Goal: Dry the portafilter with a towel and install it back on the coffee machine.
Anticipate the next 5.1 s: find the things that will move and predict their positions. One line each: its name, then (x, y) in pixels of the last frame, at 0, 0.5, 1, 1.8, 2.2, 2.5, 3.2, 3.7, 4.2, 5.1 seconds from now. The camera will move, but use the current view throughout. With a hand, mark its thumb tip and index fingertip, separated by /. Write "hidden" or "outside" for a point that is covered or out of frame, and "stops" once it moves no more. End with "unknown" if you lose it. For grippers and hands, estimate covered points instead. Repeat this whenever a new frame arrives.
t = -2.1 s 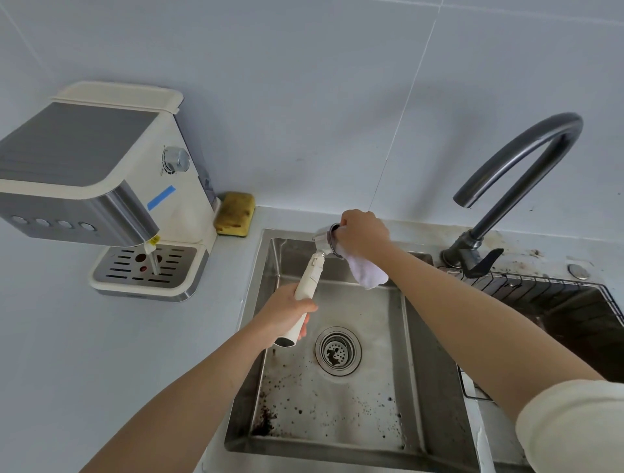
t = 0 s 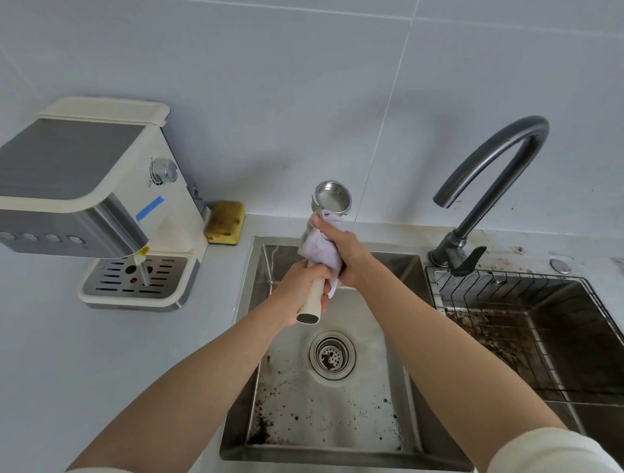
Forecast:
portafilter with cream handle: (322, 250) (323, 251) (329, 254) (323, 243) (313, 259) (313, 263) (298, 274) (287, 274) (277, 273) (277, 276)
pale lilac towel: (321, 249) (323, 252) (326, 256) (316, 277) (315, 300) (319, 305) (327, 334) (351, 288) (334, 246) (317, 228)
left hand: (332, 277)/(332, 278) (334, 274)/(334, 270) (311, 257)/(319, 255) (299, 253)/(307, 251) (330, 258)/(323, 270) (326, 259)/(322, 274) (304, 261)/(306, 270) (298, 269)/(297, 274) (290, 272)/(289, 275) (289, 275)/(288, 278)

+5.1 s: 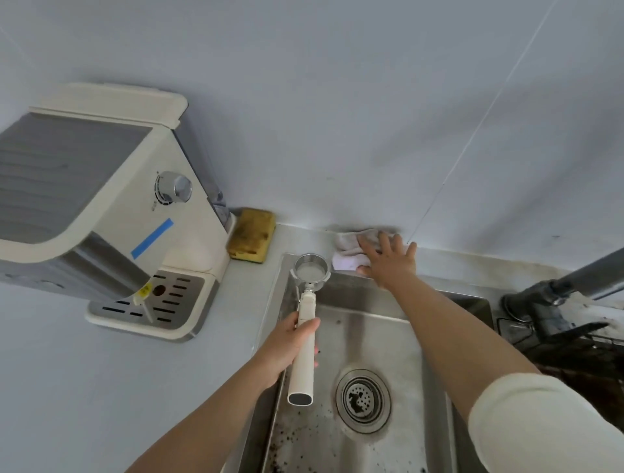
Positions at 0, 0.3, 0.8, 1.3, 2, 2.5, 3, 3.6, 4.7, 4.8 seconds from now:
portafilter with cream handle: (307, 317) (309, 319) (320, 331) (256, 398) (25, 392) (47, 316) (73, 287) (75, 273) (78, 252) (78, 252)
pale lilac towel: (359, 250) (359, 251) (372, 255) stops
left hand: (321, 319)/(319, 321) (324, 320)/(321, 323) (337, 327)/(333, 334) (272, 437)/(269, 424) outside outside/(8, 331) (24, 296)/(39, 287) (31, 279)/(45, 270) (55, 259)/(74, 250) (58, 260)/(74, 251)
right hand: (358, 265)/(360, 234) (347, 270)/(361, 232) (331, 299)/(321, 302) (254, 370)/(254, 355) (35, 372)/(59, 348) (34, 303)/(66, 284) (5, 310)/(9, 321) (22, 203)/(94, 181) (28, 204)/(96, 187) (28, 205)/(95, 188)

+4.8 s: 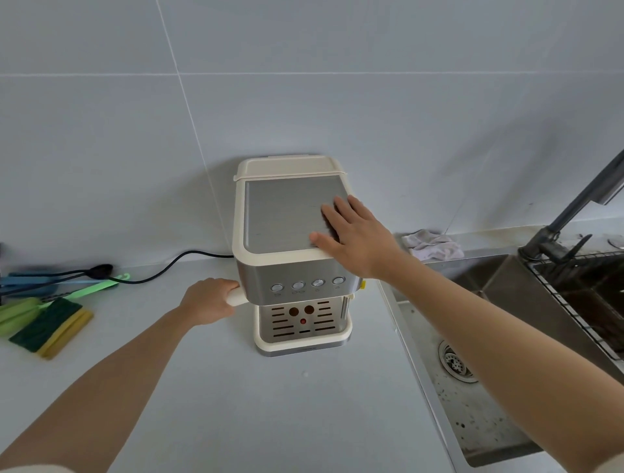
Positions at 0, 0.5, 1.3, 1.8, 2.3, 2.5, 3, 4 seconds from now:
portafilter with cream handle: (240, 295) (239, 295) (241, 301) (237, 294) (242, 301) (245, 306) (247, 309) (278, 320)
left hand: (228, 306)/(233, 296) (228, 305)/(229, 299) (226, 311)/(231, 302) (226, 305)/(228, 297) (231, 307)/(236, 298) (231, 313)/(237, 302) (233, 319)/(237, 311) (273, 347)/(265, 344)

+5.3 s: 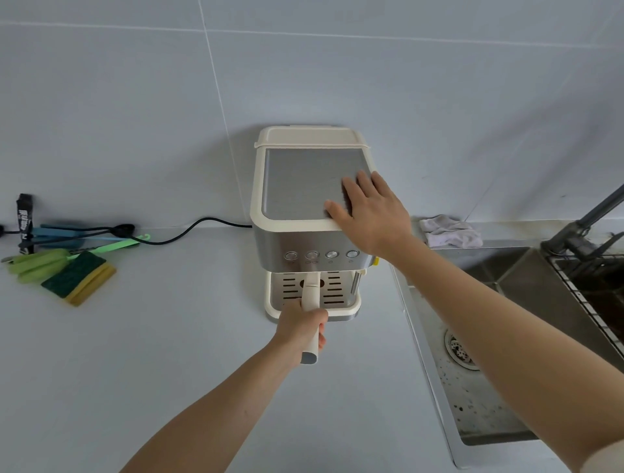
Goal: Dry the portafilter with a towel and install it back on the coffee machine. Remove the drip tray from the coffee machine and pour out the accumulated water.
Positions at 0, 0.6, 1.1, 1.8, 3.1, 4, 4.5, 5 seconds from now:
cream drip tray with red float: (313, 296) (313, 296) (313, 296) (313, 300) (336, 371) (371, 441) stops
slotted metal drip tray grate: (315, 290) (315, 290) (315, 290) (313, 294) (335, 364) (368, 430) (367, 426) (362, 424)
left hand: (321, 320)/(323, 310) (320, 300)/(317, 306) (264, 320)/(252, 295) (295, 324)/(276, 275) (310, 409)/(287, 338) outside/(321, 402) (370, 469)/(355, 414) (358, 461)/(344, 415)
right hand: (327, 200)/(342, 185) (344, 194)/(354, 184) (391, 263)/(412, 236) (333, 322)/(342, 285) (362, 405)/(369, 345) (402, 470)/(408, 382) (387, 464)/(369, 411) (379, 459)/(362, 409)

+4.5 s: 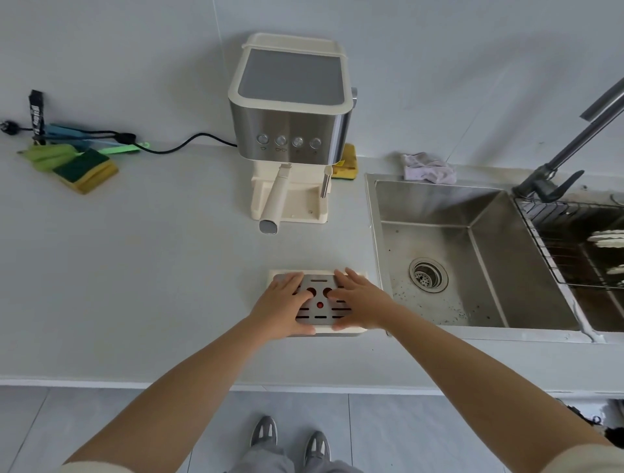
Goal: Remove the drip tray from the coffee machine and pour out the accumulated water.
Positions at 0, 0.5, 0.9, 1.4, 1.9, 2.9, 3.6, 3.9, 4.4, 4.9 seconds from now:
cream drip tray with red float: (318, 304) (318, 304) (318, 304) (318, 304) (318, 304) (318, 302) (350, 274) (388, 248) (452, 217) (465, 213)
slotted metal drip tray grate: (319, 298) (314, 293) (244, 281) (218, 296) (219, 299) (212, 295) stops
left hand: (316, 325)/(312, 291) (306, 316)/(301, 287) (233, 305)/(228, 275) (206, 316)/(206, 289) (211, 320)/(210, 274) (294, 337)/(268, 277) (320, 301)/(312, 251) (360, 270)/(355, 223) (424, 239)/(411, 204) (439, 221)/(423, 195)
right hand: (330, 325)/(324, 291) (323, 317)/(316, 286) (249, 304)/(248, 279) (224, 318)/(222, 289) (223, 314)/(220, 274) (336, 340)/(371, 273) (363, 312)/(392, 261) (397, 283)/(418, 240) (467, 247)/(474, 212) (477, 235)/(483, 204)

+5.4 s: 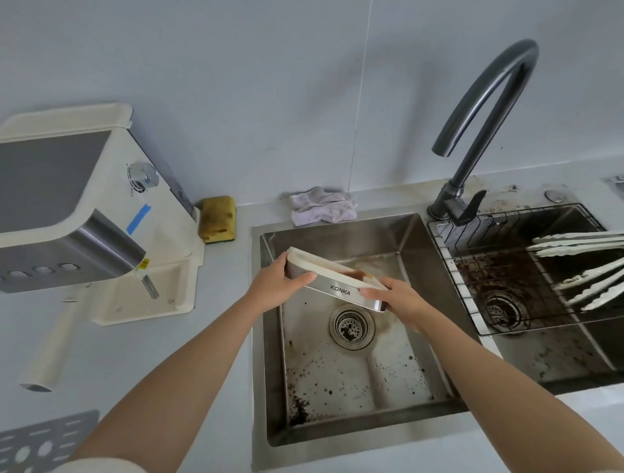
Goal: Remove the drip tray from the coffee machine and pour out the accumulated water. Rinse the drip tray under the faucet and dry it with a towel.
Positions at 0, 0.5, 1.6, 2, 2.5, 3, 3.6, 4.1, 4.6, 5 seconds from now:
cream drip tray with red float: (336, 280) (338, 285) (336, 310) (345, 297) (341, 262) (336, 268) (357, 249) (372, 244) (377, 246) (378, 245)
left hand: (314, 271)/(296, 249) (317, 259)/(294, 273) (317, 269)/(289, 289) (318, 262)/(290, 283) (291, 246)/(288, 258) (296, 272)/(300, 263) (314, 255)/(317, 246) (330, 256)/(333, 243) (332, 253)/(337, 241) (334, 252)/(337, 240)
right hand: (357, 295)/(360, 290) (359, 286)/(358, 302) (362, 281)/(369, 310) (366, 274)/(372, 297) (364, 275)/(389, 244) (363, 303)/(392, 248) (470, 196)/(462, 211) (469, 189)/(465, 195) (470, 195)/(466, 192) (471, 198)/(465, 194)

